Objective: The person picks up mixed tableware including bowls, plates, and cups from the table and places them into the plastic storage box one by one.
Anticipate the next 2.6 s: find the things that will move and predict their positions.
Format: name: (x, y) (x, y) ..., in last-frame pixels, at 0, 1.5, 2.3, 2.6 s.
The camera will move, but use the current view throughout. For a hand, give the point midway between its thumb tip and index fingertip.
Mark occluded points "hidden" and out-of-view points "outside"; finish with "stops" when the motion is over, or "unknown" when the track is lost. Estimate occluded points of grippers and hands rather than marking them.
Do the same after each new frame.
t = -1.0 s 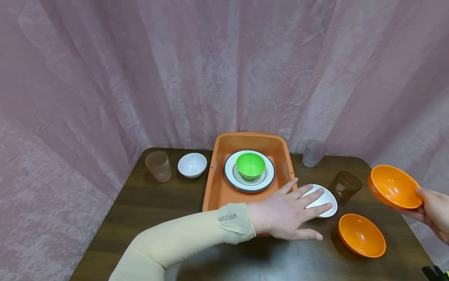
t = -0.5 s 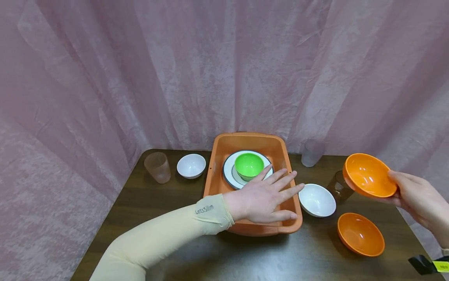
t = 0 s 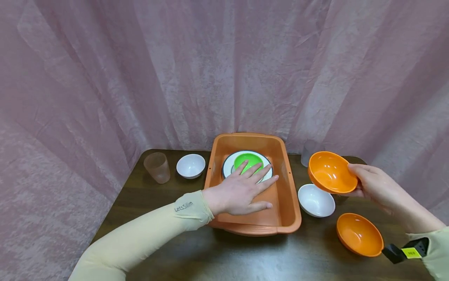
orange bowl: (333, 173) (258, 174) (251, 175) hidden
left hand: (273, 190) (216, 180) (226, 167) unknown
right hand: (340, 166) (264, 166) (258, 166) unknown

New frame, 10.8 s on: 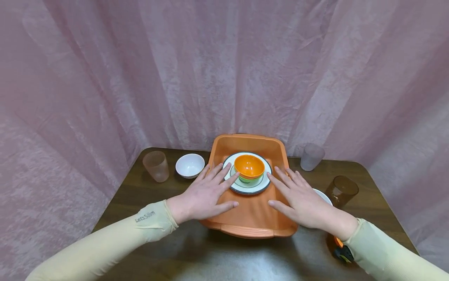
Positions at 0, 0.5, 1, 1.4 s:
left hand: (236, 186) (213, 178) (197, 178) unknown
right hand: (266, 187) (249, 182) (230, 174) unknown

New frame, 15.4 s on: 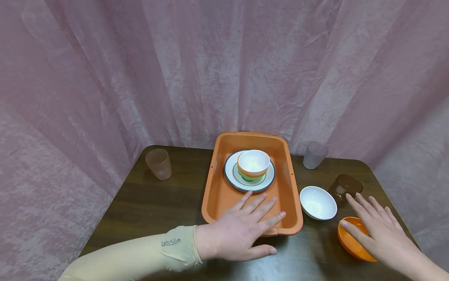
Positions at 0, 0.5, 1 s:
left hand: (278, 231) (307, 261) outside
right hand: (340, 207) (365, 211) (374, 217)

